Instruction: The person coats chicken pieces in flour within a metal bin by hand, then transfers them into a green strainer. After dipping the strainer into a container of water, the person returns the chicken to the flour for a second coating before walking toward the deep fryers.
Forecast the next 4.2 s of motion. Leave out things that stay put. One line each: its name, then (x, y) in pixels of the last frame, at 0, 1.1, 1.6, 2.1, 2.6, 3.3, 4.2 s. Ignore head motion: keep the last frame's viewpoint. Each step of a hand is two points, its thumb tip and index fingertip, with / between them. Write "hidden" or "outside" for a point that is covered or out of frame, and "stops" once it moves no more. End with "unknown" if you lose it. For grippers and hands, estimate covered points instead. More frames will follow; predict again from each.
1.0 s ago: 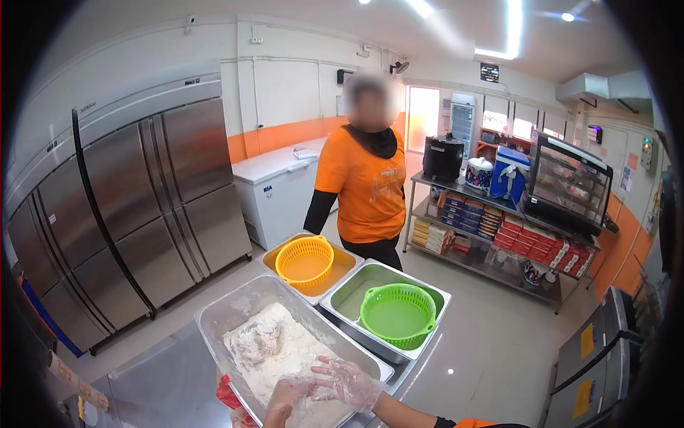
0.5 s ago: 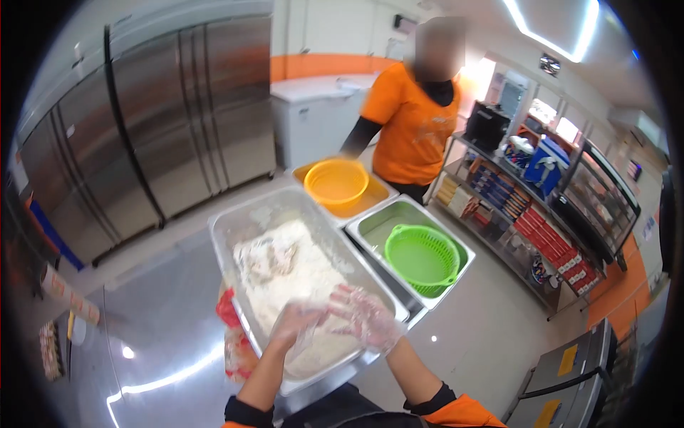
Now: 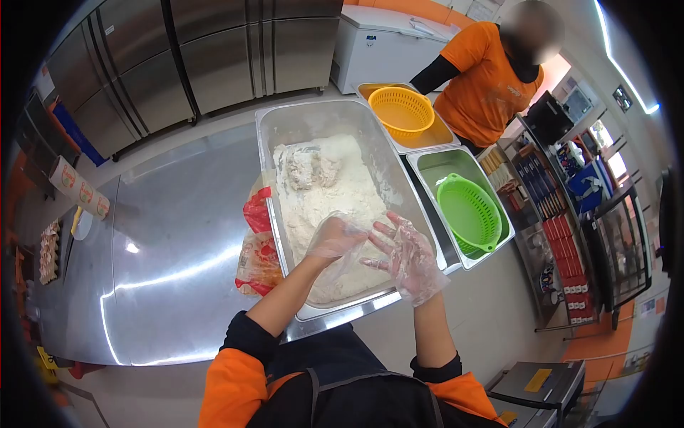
clear plastic glove: (413, 262) (418, 236) (417, 231) (430, 215) (423, 225) (417, 208) (394, 257)
left hand: (364, 235)/(359, 234) (371, 220)/(364, 218) (374, 214)/(369, 212) (394, 198)/(385, 179) (408, 196)/(406, 187) (383, 231)/(384, 235) (372, 259)/(376, 254)
right hand: (415, 229)/(392, 218) (415, 207)/(389, 208) (412, 213)/(388, 214) (437, 197)/(407, 203) (426, 232)/(412, 215) (432, 213)/(430, 194) (399, 242)/(408, 244)

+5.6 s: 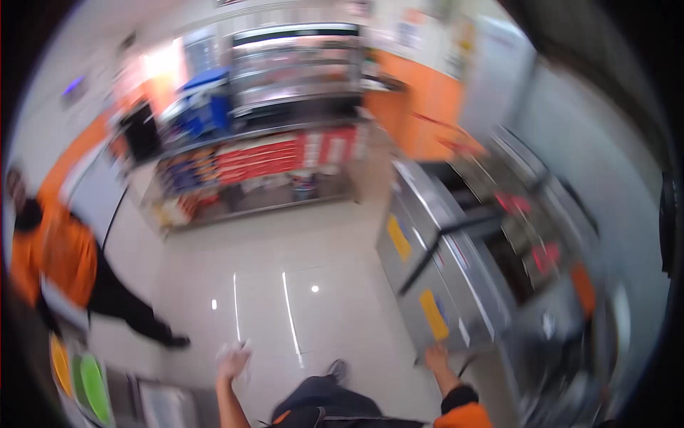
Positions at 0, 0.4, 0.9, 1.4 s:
left hand: (247, 353)/(243, 343) (276, 395)/(271, 397) outside (337, 403)/(325, 405)
right hand: (427, 355)/(428, 351) (441, 327)/(439, 320) (419, 315)/(417, 311) (427, 316)/(426, 315)

